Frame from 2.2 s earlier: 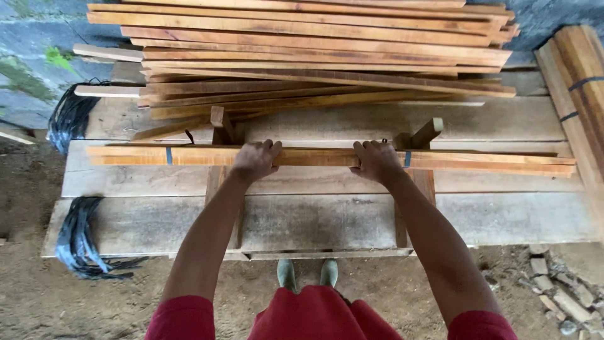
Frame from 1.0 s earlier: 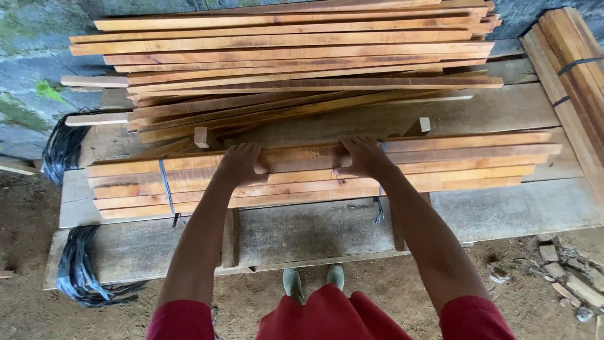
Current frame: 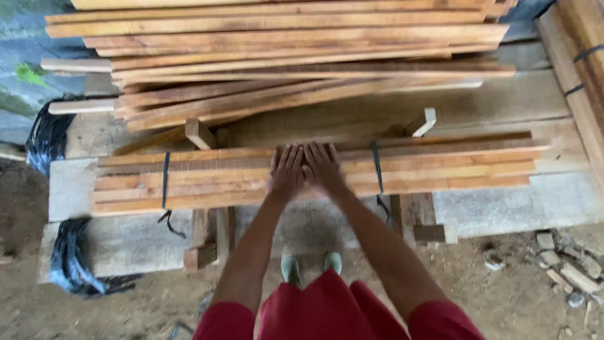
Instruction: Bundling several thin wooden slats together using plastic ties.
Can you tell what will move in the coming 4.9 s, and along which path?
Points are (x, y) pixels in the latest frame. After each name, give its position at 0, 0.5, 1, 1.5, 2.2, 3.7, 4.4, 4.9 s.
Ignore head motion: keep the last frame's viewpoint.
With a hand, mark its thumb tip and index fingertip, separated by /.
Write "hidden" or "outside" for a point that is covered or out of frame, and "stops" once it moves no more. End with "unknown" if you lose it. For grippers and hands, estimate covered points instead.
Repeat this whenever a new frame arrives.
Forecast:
tied bundle of wooden slats: (311, 175) (314, 176) (316, 176) (313, 175) (315, 168) (313, 143) (293, 148) (285, 149)
left hand: (303, 171)/(304, 149) (241, 178)/(231, 157) (244, 208)/(257, 177) (237, 202)/(257, 172) (238, 184)/(251, 162) (235, 161)/(236, 129) (117, 135)/(87, 118) (113, 136)/(104, 133)
right hand: (304, 170)/(304, 149) (360, 178)/(375, 151) (372, 197)/(364, 163) (373, 194)/(364, 161) (383, 175)/(375, 158) (315, 156)/(322, 127) (246, 158)/(262, 119) (153, 182)/(155, 130)

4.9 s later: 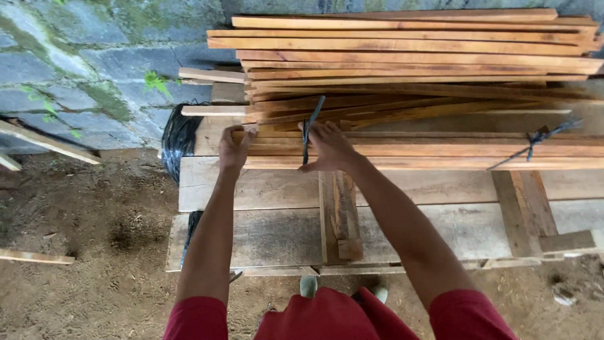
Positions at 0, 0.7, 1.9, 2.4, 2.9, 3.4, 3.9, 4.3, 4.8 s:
tied bundle of wooden slats: (434, 150) (427, 144) (421, 150) (428, 149) (411, 143) (413, 144) (430, 149) stops
left hand: (258, 132)/(243, 129) (219, 122)/(241, 114) (219, 137)/(226, 131) (218, 140)/(227, 136) (207, 139)/(221, 141) (227, 130)/(236, 125) (252, 127)/(247, 127) (296, 120)/(291, 108) (383, 158)/(386, 129)
right hand: (299, 175)/(302, 128) (287, 161)/(300, 133) (285, 157)/(296, 132) (271, 157)/(268, 131) (263, 152)/(262, 135) (263, 150)/(265, 135) (299, 156)/(290, 125) (376, 158)/(371, 127) (471, 157)/(473, 126)

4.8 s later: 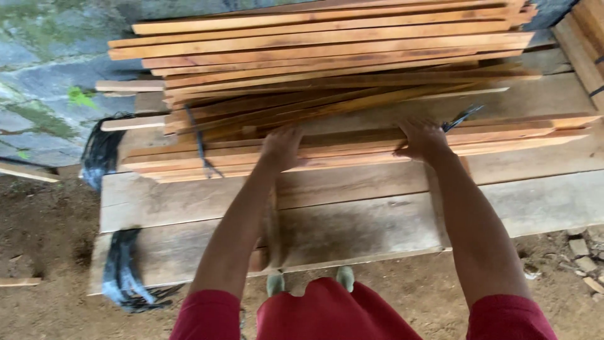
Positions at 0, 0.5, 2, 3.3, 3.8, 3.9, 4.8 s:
tied bundle of wooden slats: (354, 148) (344, 150) (352, 185) (353, 174) stops
left hand: (305, 162)/(304, 131) (311, 162)/(312, 128) (310, 201)/(305, 177) (311, 209)/(308, 170) (297, 206)/(305, 169) stops
right hand: (391, 153)/(391, 121) (397, 154)/(398, 128) (406, 191)/(404, 169) (388, 200)/(394, 161) (399, 197)/(401, 171) (413, 196)/(414, 176) (433, 200)/(426, 175)

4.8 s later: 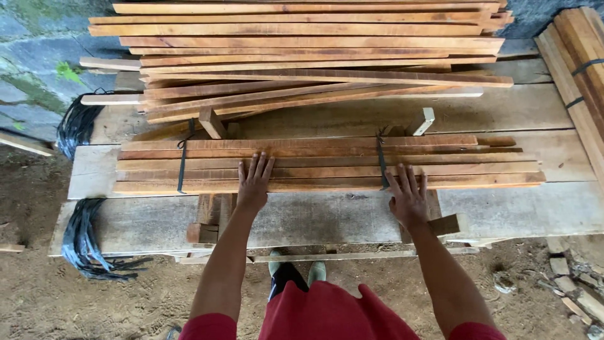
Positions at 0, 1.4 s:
left hand: (261, 193)/(271, 158) (265, 198)/(268, 196)
right hand: (395, 198)/(387, 171) (349, 136)/(357, 130)

